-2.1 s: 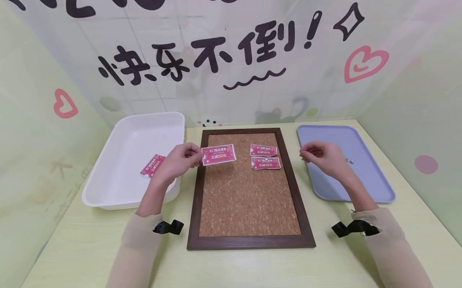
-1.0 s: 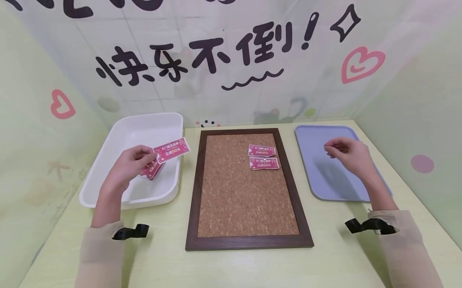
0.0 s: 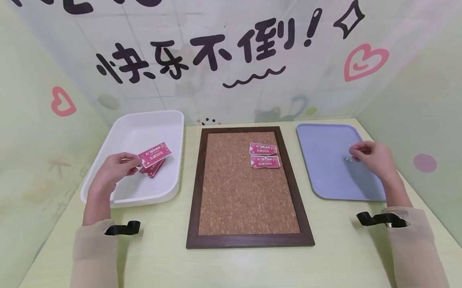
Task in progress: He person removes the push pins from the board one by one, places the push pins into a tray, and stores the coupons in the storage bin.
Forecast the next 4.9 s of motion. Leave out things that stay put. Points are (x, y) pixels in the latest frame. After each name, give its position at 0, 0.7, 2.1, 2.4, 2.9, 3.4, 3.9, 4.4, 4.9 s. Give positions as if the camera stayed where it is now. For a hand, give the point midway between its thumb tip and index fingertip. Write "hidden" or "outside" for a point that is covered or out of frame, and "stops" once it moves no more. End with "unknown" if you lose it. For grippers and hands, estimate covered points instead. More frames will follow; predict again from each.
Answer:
small metal push pin: (350, 152) (357, 160) stops
left hand: (140, 160) (138, 166) (134, 162) (140, 156) (155, 152) (173, 152) (195, 151) (215, 153) (232, 152)
right hand: (354, 150) (362, 158) (364, 154) (358, 150) (346, 147) (332, 145) (321, 144) (304, 146) (286, 148)

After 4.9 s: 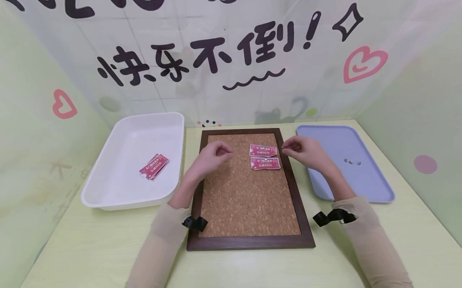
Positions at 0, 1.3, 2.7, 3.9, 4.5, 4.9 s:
pink coupon: (266, 163) (266, 163) (265, 164) (258, 162) (245, 159) (232, 155)
small metal push pin: (266, 159) (266, 159) (266, 159) (270, 153) (278, 150) (287, 149)
left hand: (232, 154) (250, 160) (255, 163) (246, 159) (231, 158) (217, 155)
right hand: (285, 150) (268, 158) (268, 160) (272, 154) (282, 153) (291, 151)

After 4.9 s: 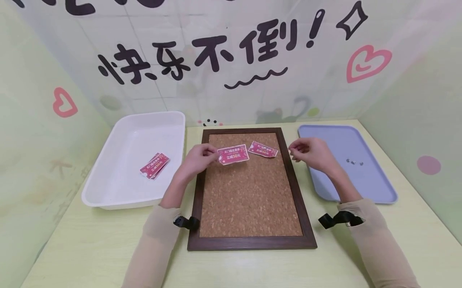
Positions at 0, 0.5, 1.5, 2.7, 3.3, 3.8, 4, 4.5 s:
pink coupon: (233, 154) (214, 148) (179, 150) (160, 160) (159, 163) stops
small metal push pin: (289, 149) (301, 147) (328, 149) (352, 154) (356, 160) stops
left hand: (219, 155) (198, 151) (163, 155) (146, 165) (145, 167) (145, 166) (144, 165) (141, 162)
right hand: (293, 151) (304, 149) (332, 149) (357, 154) (362, 160) (361, 161) (362, 158) (360, 151)

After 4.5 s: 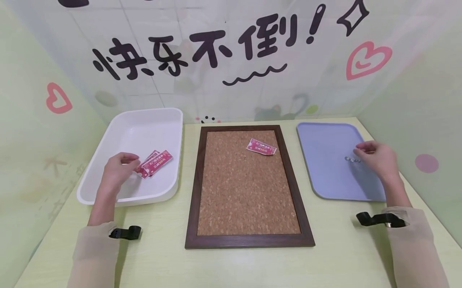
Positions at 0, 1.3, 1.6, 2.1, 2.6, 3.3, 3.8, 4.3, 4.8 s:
left hand: (138, 159) (177, 147) (190, 145) (214, 145) (233, 146) (244, 146) (247, 146) stops
right hand: (359, 149) (316, 142) (307, 142) (294, 144) (282, 144) (267, 145) stops

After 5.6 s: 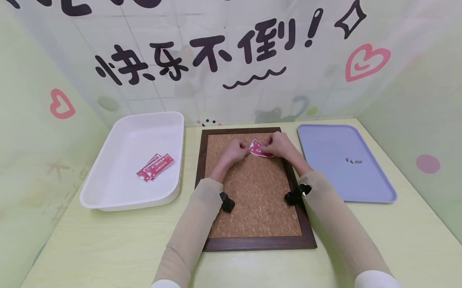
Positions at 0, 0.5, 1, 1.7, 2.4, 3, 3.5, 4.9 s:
pink coupon: (261, 149) (260, 149) (261, 150) (252, 150) (242, 146) (222, 142) (197, 138) (157, 151)
small metal push pin: (262, 147) (262, 148) (264, 146) (270, 145) (279, 146) (299, 144) (321, 144) (343, 157)
left hand: (250, 152) (250, 152) (249, 152) (240, 151) (229, 148) (207, 146) (181, 146) (142, 159)
right hand: (265, 149) (265, 149) (267, 148) (272, 146) (283, 147) (303, 146) (323, 144) (348, 157)

